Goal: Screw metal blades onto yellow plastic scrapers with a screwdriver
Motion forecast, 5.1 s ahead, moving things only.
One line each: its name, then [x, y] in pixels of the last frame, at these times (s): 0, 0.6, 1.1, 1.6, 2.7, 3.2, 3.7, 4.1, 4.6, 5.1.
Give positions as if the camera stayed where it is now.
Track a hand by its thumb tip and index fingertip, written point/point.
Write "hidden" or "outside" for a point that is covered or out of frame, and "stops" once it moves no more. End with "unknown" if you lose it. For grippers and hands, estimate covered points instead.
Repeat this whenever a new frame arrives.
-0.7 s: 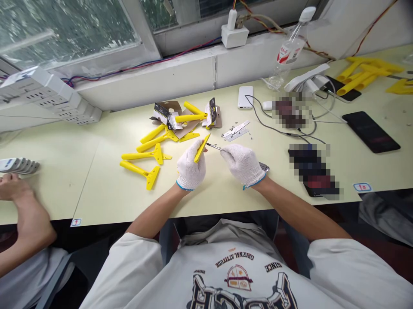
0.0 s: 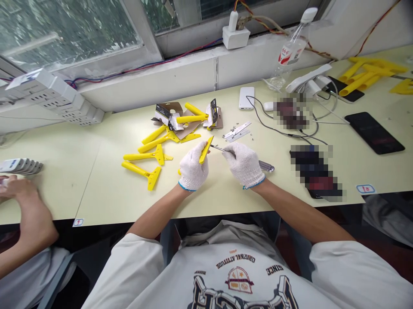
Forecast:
yellow plastic scraper: [203, 154] [206, 158] stops
left hand: [204, 153]/[206, 142] [208, 158]/[210, 146] [208, 157]/[211, 147] stops

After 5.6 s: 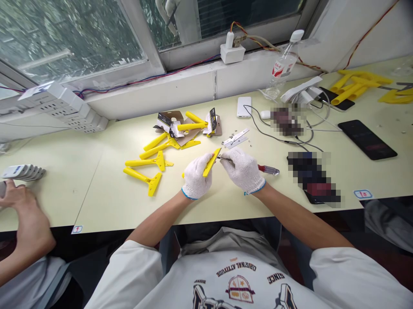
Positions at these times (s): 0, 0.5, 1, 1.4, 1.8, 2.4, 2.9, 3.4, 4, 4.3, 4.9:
yellow plastic scraper: [208, 165] [207, 165] [206, 164] [205, 163] [204, 162] [201, 167] [203, 168] [204, 171] stops
left hand: [210, 166]/[213, 154] [210, 164]/[213, 153] [208, 163]/[210, 153] [206, 162]/[209, 151] [205, 161]/[209, 151] [211, 164]/[211, 166] [212, 168]/[210, 170] [213, 170]/[207, 176] [214, 171]/[209, 177] [215, 174]/[215, 176] [216, 175]/[215, 177]
right hand: [224, 159]/[222, 160] [223, 158]/[223, 160] [224, 160]/[220, 159] [217, 168]/[219, 165] [216, 166]/[219, 167] [220, 162]/[220, 159] [225, 158]/[223, 156] [221, 162]/[220, 160] [216, 165]/[221, 163] [216, 166]/[221, 161] [217, 169]/[221, 164]

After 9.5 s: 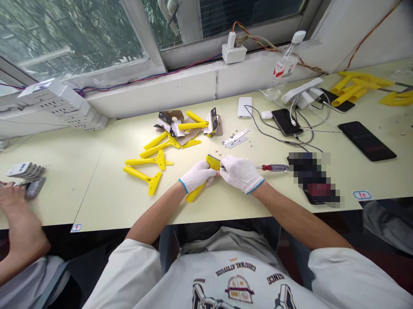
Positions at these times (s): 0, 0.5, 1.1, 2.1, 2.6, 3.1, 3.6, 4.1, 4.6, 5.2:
yellow plastic scraper: [206, 174] [207, 175] [207, 174] [211, 178] [209, 176] [204, 177] [204, 176] [205, 176] [202, 167] [198, 159]
red-handled screwdriver: [255, 167] [256, 172] [255, 169] [260, 176] [255, 171] [251, 166] [250, 164] [254, 170] [253, 164] [247, 162]
left hand: [216, 175]/[213, 178] [219, 174]/[213, 179] [219, 174]/[213, 179] [224, 177]/[218, 182] [222, 177]/[221, 178] [216, 179]/[216, 180] [216, 177]/[216, 178] [217, 177]/[217, 178] [210, 166]/[208, 169] [204, 161]/[209, 163]

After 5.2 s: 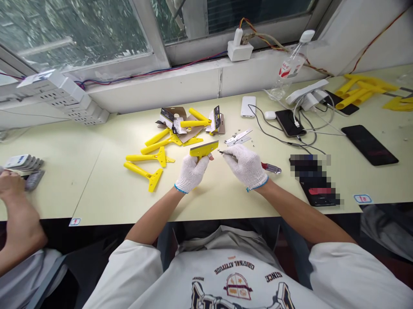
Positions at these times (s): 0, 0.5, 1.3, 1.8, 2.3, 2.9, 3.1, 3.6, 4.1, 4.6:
yellow plastic scraper: [201, 157] [204, 159] [208, 162] stops
left hand: [206, 159]/[211, 161] [209, 160]/[213, 164] [209, 163]/[214, 153] stops
right hand: [227, 154]/[223, 153] [221, 160]/[223, 154] [219, 165]/[222, 155] [221, 160]/[226, 155] [220, 159]/[224, 155] [220, 160]/[224, 154] [221, 160]/[225, 154] [223, 156]/[225, 157] [223, 156]/[225, 157] [219, 159]/[224, 153]

